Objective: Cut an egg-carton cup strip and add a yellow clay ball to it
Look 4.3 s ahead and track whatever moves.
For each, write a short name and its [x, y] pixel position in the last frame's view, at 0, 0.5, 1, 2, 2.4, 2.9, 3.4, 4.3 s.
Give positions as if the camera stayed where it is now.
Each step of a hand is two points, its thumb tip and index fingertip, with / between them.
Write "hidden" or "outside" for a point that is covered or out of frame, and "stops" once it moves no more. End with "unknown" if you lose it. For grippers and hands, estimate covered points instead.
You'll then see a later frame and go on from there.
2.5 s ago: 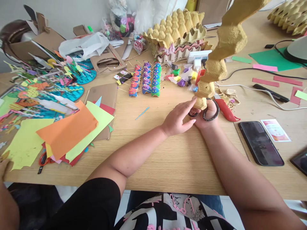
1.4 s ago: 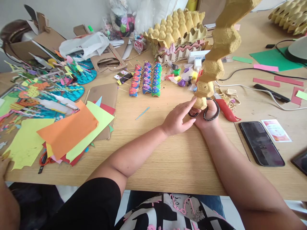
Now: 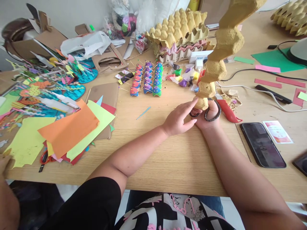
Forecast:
yellow egg-carton strip: [215, 68] [215, 68] [197, 71] [172, 82] [170, 83] [171, 83] [170, 83] [177, 86]
black-handled scissors: [207, 102] [207, 102] [207, 98] [194, 103] [186, 106] [185, 106] [186, 105] [193, 99]
left hand: [195, 118]/[199, 96] [195, 118]/[200, 97] [191, 110]/[183, 93] [170, 95]/[177, 91] [161, 86]/[177, 88] [159, 88]/[178, 89] [159, 87]/[178, 90] [177, 93]/[183, 95]
right hand: [200, 101]/[203, 102] [200, 101]/[203, 102] [196, 102]/[199, 100] [183, 105]/[188, 105] [183, 110]/[182, 105] [186, 109]/[183, 105] [185, 107]/[185, 106] [188, 108]/[190, 98]

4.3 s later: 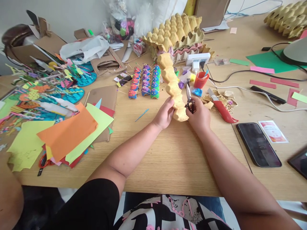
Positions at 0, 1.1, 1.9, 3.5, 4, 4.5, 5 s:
yellow egg-carton strip: [173, 89] [178, 92] [202, 99] [210, 124] [212, 125] [216, 129] [217, 131]
black-handled scissors: [189, 100] [190, 100] hidden [198, 105] [220, 111] [200, 116] [183, 121]
left hand: [174, 96]/[180, 97] [177, 101]/[181, 100] [204, 121]/[197, 115] [195, 138]/[207, 136] [198, 139]/[211, 136] [197, 143]/[211, 141] [197, 144]/[208, 143]
right hand: [185, 109]/[187, 100] [184, 106]/[191, 99] [203, 98]/[209, 95] [191, 109]/[196, 105] [214, 119]/[229, 122] unknown

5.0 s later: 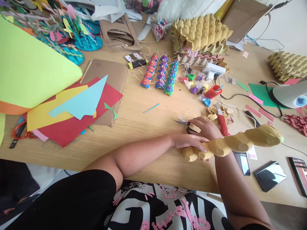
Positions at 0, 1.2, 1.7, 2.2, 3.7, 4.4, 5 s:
yellow egg-carton strip: [226, 145] [226, 144] [222, 135] [202, 113] [201, 114] [201, 117] [191, 116]
black-handled scissors: [188, 125] [186, 121] [202, 118] [225, 114] [220, 122] [215, 122] [201, 126]
left hand: [208, 152]/[212, 152] [208, 151]/[212, 151] [207, 144]/[213, 143] [199, 123]/[202, 121] [199, 123]/[201, 122] [203, 118]/[205, 122] [187, 109]/[194, 115]

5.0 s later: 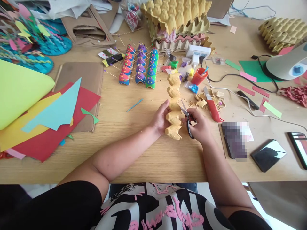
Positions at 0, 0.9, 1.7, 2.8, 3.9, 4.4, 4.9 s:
right hand: [180, 119]/[184, 115] [180, 120]/[180, 116] [181, 117]/[183, 115] [180, 117]/[187, 107] [181, 124]/[180, 115] stops

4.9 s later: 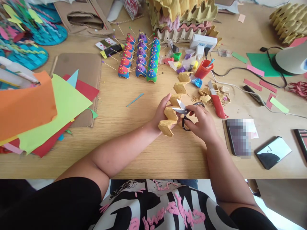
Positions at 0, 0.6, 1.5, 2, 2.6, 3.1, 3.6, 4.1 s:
black-handled scissors: [185, 112] [193, 108] [186, 114] [186, 113] [191, 111] [186, 116] [187, 115] [191, 112]
left hand: [171, 92]/[178, 102] [171, 91]/[176, 102] [170, 90]/[179, 101] [170, 92]/[177, 100] [170, 91]/[180, 99] [172, 91]/[182, 99] [172, 93]/[181, 99] [169, 90]/[181, 96]
right hand: [186, 119]/[183, 110] [189, 115]/[190, 105] [184, 120]/[184, 112] [188, 118]/[183, 111] [187, 116]/[187, 111] [185, 120]/[183, 114] [188, 118]/[185, 113] [182, 117]/[188, 111]

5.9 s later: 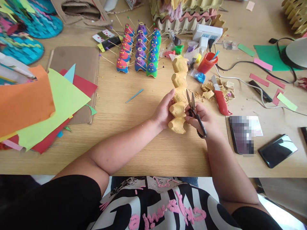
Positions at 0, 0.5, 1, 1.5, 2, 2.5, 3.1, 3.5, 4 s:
yellow egg-carton strip: [179, 96] [179, 96] [180, 96] [191, 99] [191, 105] [193, 104] [189, 102] [189, 101] [184, 98]
black-handled scissors: [193, 111] [193, 110] [197, 107] [207, 101] [206, 102] [206, 101] [207, 99] [206, 101] [203, 104]
left hand: [175, 89]/[184, 97] [175, 86]/[186, 96] [176, 84]/[185, 98] [191, 99]/[190, 103] [186, 94]/[189, 96] [191, 103]/[194, 98] [189, 99]/[187, 95] [192, 100]/[185, 91] [190, 96]/[184, 97]
right hand: [180, 121]/[188, 113] [182, 120]/[187, 111] [184, 114]/[191, 106] [193, 108]/[199, 101] [195, 109]/[197, 102] unknown

